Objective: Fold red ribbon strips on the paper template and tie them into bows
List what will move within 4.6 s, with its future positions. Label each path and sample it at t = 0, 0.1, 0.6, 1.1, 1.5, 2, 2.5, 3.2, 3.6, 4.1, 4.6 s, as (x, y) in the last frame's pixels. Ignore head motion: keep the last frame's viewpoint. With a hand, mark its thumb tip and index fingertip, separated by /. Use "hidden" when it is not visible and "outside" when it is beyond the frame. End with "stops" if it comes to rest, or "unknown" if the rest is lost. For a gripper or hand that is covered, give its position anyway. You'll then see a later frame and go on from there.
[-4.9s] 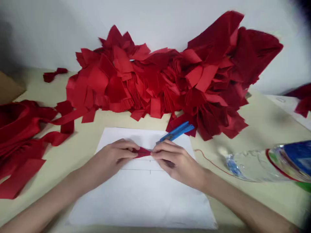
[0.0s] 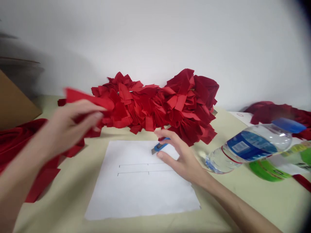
red ribbon strip: hidden (134, 139) (147, 153) (159, 133) (159, 150) (169, 167) (152, 186) (169, 178) (161, 180) (150, 146) (153, 147)
right hand: (158, 155)/(157, 135) (146, 159)/(148, 126) (169, 130)/(171, 127) (199, 123)/(197, 116) (200, 156)/(196, 161) (206, 172)/(204, 184) (156, 162)/(161, 164) (170, 150)/(175, 154) (162, 167)/(162, 162) (173, 155)/(171, 161) (176, 144)/(176, 140)

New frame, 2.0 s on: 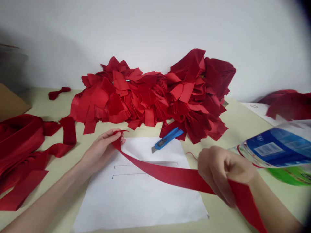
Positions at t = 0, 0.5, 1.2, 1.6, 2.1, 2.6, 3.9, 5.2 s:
red ribbon strip: (173, 176) (151, 199) (172, 194) (162, 193) (149, 146) (153, 146) (153, 144) (152, 176)
left hand: (123, 135)/(123, 133) (149, 165)/(150, 164) (159, 191)/(154, 173) (158, 182)/(159, 173) (119, 137)/(116, 133) (126, 144)/(123, 148) (125, 142)/(122, 145) (121, 154)/(112, 161)
right hand: (228, 192)/(222, 203) (156, 169)/(162, 170) (174, 155)/(181, 159) (163, 175)/(163, 168) (178, 159)/(175, 165) (181, 142)/(180, 137) (181, 136)/(189, 142) (196, 163)/(197, 163)

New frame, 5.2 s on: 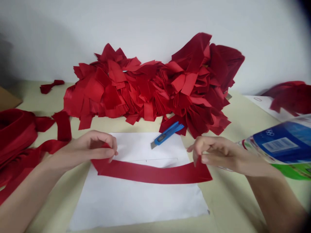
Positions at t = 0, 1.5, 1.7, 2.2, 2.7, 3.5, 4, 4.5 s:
left hand: (117, 151)/(108, 158) (108, 171)/(111, 170) (107, 178)/(112, 177) (130, 174)/(130, 174) (120, 170)/(125, 161) (138, 222)/(130, 183) (139, 224)/(128, 181) (140, 226)/(130, 181)
right hand: (199, 160)/(200, 160) (189, 166)/(192, 169) (189, 169)/(193, 172) (186, 166)/(189, 171) (183, 166)/(182, 169) (181, 165)/(180, 168) stops

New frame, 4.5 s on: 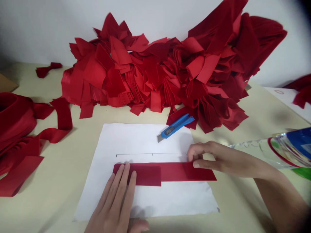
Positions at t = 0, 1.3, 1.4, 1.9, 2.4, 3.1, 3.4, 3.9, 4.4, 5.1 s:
red ribbon strip: (162, 173) (162, 174) (162, 174) (163, 173) (163, 173) (161, 173) (153, 172) (150, 172) (153, 173) (153, 171)
left hand: (145, 218)/(136, 175) (149, 183)/(153, 165) (149, 181)/(152, 164) (150, 180)/(152, 163) (151, 217)/(148, 180) (150, 211)/(147, 174) (151, 210)/(148, 174) (150, 208)/(153, 177) (149, 206)/(152, 177) (146, 204)/(151, 177)
right hand: (192, 163)/(192, 166) (196, 176)/(191, 175) (195, 177)/(192, 177) (195, 177)/(192, 178) (194, 176)/(189, 174) (191, 166)/(192, 168) (162, 162)/(162, 166) (158, 165)/(157, 168) (199, 155)/(198, 155) (191, 167)/(195, 168)

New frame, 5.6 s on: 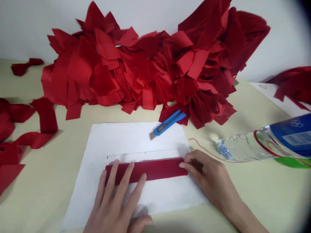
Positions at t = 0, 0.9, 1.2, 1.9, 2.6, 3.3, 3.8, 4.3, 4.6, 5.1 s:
red ribbon strip: (147, 170) (146, 170) (145, 170) (145, 170) (146, 169) (147, 171) (146, 172) (149, 167) (148, 164) (155, 165)
left hand: (140, 205)/(145, 176) (140, 203)/(144, 176) (140, 204)/(144, 176) (139, 203)/(144, 177) (139, 175)/(144, 182) (138, 160)/(139, 168) (135, 162)/(140, 172) (143, 162)/(149, 166) (140, 155)/(144, 165) (148, 183)/(151, 177)
right hand: (182, 161)/(187, 165) (188, 162)/(187, 161) (187, 169)/(182, 169) (188, 171)/(184, 168) (152, 180)/(149, 184) (153, 189)/(153, 188) (152, 176)/(149, 168) (152, 159)/(153, 167) (158, 165)/(155, 160) (170, 167)/(168, 157)

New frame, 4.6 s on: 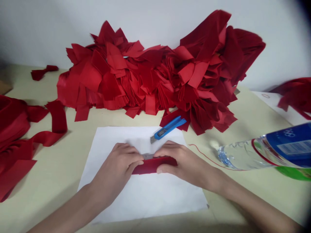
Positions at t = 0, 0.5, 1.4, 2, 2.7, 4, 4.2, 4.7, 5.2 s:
red ribbon strip: (148, 166) (155, 168) (150, 163) (149, 163) (150, 161) (150, 162) (150, 161) (149, 161) (148, 172)
left hand: (141, 157)/(145, 167) (148, 185)/(151, 180) (142, 161)/(144, 169) (145, 160)/(144, 163) (141, 159)/(143, 166) (141, 168)/(144, 176) (140, 168)/(145, 170) (143, 166)/(145, 171) (139, 167)/(139, 179)
right hand: (158, 167)/(155, 163) (169, 170)/(168, 161) (157, 159)/(153, 164) (156, 157)/(157, 158) (156, 155)/(149, 152) (156, 165)/(157, 168) (154, 163)/(155, 165) (156, 162)/(156, 164) (153, 167)/(154, 171)

